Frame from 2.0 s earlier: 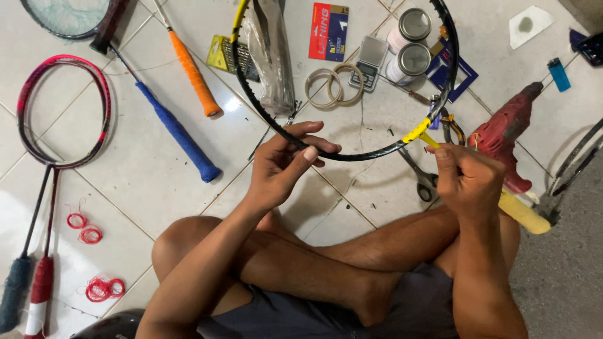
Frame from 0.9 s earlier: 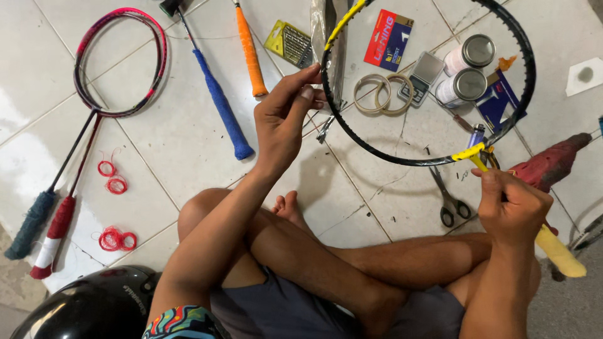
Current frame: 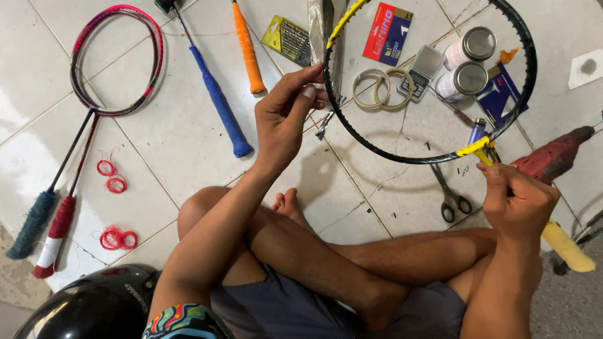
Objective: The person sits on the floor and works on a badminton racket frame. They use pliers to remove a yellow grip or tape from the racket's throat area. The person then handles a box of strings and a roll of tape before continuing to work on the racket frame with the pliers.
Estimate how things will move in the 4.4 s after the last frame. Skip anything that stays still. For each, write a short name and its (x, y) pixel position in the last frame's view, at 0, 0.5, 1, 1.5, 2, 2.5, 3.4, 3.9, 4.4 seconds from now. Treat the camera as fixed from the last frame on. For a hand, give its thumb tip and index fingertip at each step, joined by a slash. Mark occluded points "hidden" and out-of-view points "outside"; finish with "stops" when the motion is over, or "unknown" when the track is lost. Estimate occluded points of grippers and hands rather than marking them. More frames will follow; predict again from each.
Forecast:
black and yellow badminton racket: (476, 148) (480, 149) (464, 160) (412, 105) outside (427, 21) (497, 75) (484, 70) (430, 51)
yellow and black cutting pliers: (492, 153) (492, 153) (492, 153) (492, 153) (492, 153) (500, 151) outside (584, 235) (572, 177)
left hand: (310, 89)/(318, 68) (314, 88)/(322, 70) (306, 82)/(333, 73) (246, 91)/(263, 59) (289, 122)/(287, 88) (421, 142)/(435, 122) (473, 192)/(489, 175) (471, 201)/(492, 181) (472, 205)/(486, 183)
right hand: (497, 163)/(481, 166) (498, 163)/(488, 167) (492, 168)/(485, 173) (543, 158)/(564, 144) (519, 160)/(528, 149) (494, 158)/(501, 152) (597, 247)/outside (555, 247)/(575, 197) (547, 182)/(556, 153)

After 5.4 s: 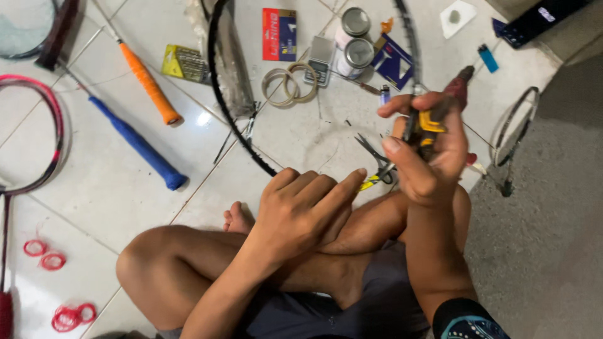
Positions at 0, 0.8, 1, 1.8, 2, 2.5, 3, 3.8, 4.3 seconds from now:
black and yellow badminton racket: (215, 66) (203, 76) (198, 78) (245, 12) (242, 61) (211, 73) (181, 55) (195, 60) (195, 61)
yellow and black cutting pliers: (427, 129) (441, 129) (448, 140) (414, 110) (393, 103) (377, 91) (358, 158) (341, 163) (341, 165)
left hand: (342, 188)/(357, 178) (347, 183)/(333, 196) (338, 182)/(328, 204) (354, 189)/(368, 175) (356, 189)/(363, 170) (335, 168)/(338, 152) (292, 152)/(298, 136) (316, 155)/(311, 142) (315, 156)/(313, 146)
right hand: (383, 139)/(418, 106) (396, 139)/(444, 73) (402, 145)/(458, 82) (387, 128)/(401, 66) (371, 120)/(372, 72) (369, 94)/(359, 69) (366, 163)/(346, 128) (357, 165)/(330, 134) (355, 166)/(330, 139)

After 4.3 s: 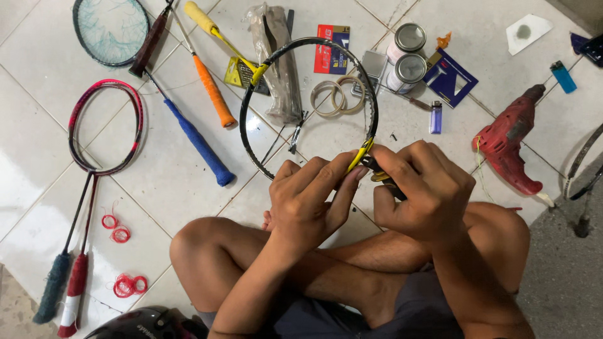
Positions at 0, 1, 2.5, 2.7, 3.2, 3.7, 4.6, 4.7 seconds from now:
black and yellow badminton racket: (258, 73) (256, 74) (264, 73) (268, 69) (270, 69) (275, 66) stops
yellow and black cutting pliers: (382, 175) (400, 177) (386, 181) (387, 182) (391, 182) (383, 179) (396, 178) (393, 177)
left hand: (357, 164)/(356, 155) (358, 169)/(355, 154) (354, 175)/(357, 162) (355, 178)/(359, 164) (356, 178)/(360, 167) (355, 179)/(359, 164) (345, 181)/(353, 147) (344, 182)/(352, 148)
right hand: (396, 178)/(373, 149) (412, 183)/(385, 146) (399, 176)/(373, 155) (392, 174)/(369, 162) (395, 181)/(374, 164) (387, 211)/(364, 178) (412, 183)/(385, 151) (408, 180)/(381, 149)

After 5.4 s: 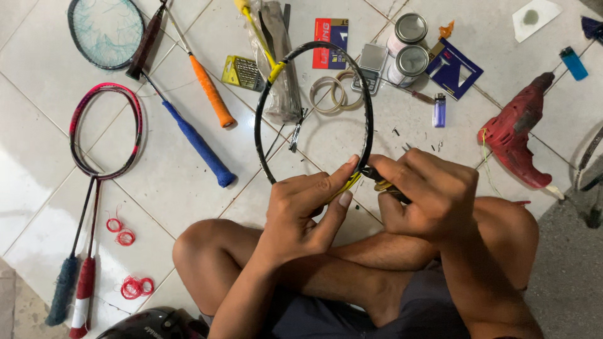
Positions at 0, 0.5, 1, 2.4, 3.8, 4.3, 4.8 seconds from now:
black and yellow badminton racket: (276, 71) (275, 71) (278, 71) (284, 69) (274, 72) (309, 66) (260, 71)
yellow and black cutting pliers: (385, 185) (382, 186) (388, 183) (391, 185) (384, 204) (418, 130) (451, 137)
left hand: (346, 193)/(355, 159) (341, 196)/(354, 163) (343, 197)/(354, 164) (345, 195)/(358, 165) (332, 204)/(344, 167) (344, 213)/(365, 190) (334, 195)/(324, 196)
right hand: (401, 179)/(373, 163) (400, 179)/(374, 167) (385, 204)/(365, 175) (406, 188)/(379, 158) (394, 214)/(350, 191) (387, 143)/(390, 109) (409, 143)/(434, 93)

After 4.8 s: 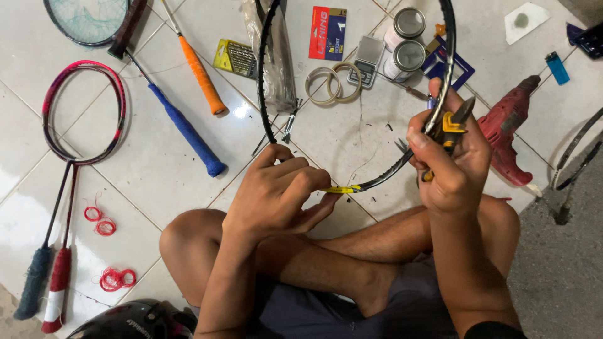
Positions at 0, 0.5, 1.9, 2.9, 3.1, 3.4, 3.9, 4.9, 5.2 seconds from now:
black and yellow badminton racket: (262, 52) (260, 53) (257, 43) outside outside (390, 10) (349, 65) (297, 76) (308, 76)
yellow and black cutting pliers: (451, 130) (458, 130) (462, 136) (473, 154) (454, 152) (411, 162) (374, 162) (361, 155) (361, 154)
left hand: (334, 185)/(325, 184) (332, 186)/(319, 191) (356, 190)/(330, 215) (343, 178)/(328, 171) (350, 173)/(348, 167) (359, 172)/(376, 149) (345, 158)/(347, 151) (320, 160)/(321, 141) (330, 167)/(329, 147)
right hand: (410, 134)/(436, 85) (424, 135)/(444, 82) (436, 136)/(444, 84) (422, 176)/(455, 107) (404, 177)/(431, 110) (368, 176)/(388, 121) (344, 178)/(355, 128) (370, 161)/(346, 134) (377, 160)/(349, 135)

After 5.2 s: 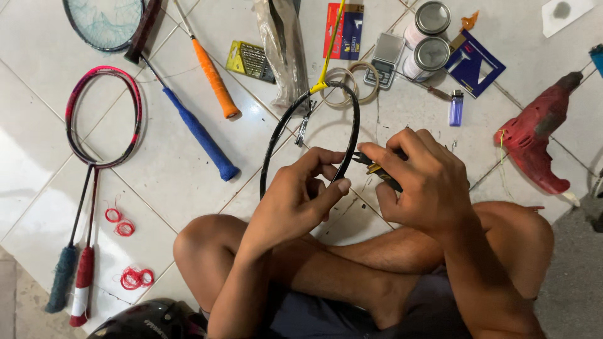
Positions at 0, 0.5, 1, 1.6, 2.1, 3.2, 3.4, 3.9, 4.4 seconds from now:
yellow and black cutting pliers: (376, 169) (375, 172) (372, 168) (370, 164) (381, 181) (372, 166) stops
right hand: (393, 175)/(363, 149) (392, 179)/(357, 150) (388, 174)/(353, 144) (385, 200)/(353, 171) (392, 200)/(359, 164) (385, 179)/(361, 145) (385, 179)/(361, 144) (385, 182)/(361, 148) (382, 191)/(357, 175)

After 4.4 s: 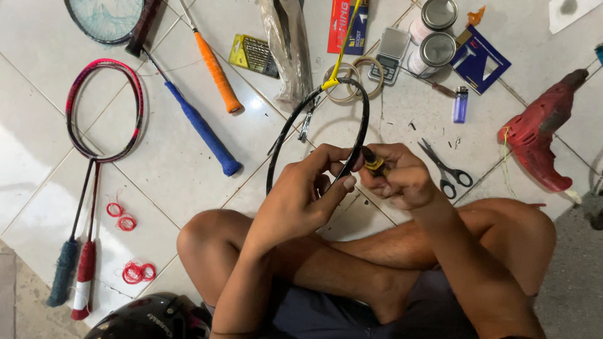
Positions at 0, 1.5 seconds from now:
right hand: (386, 188)/(361, 171) (393, 169)/(365, 142)

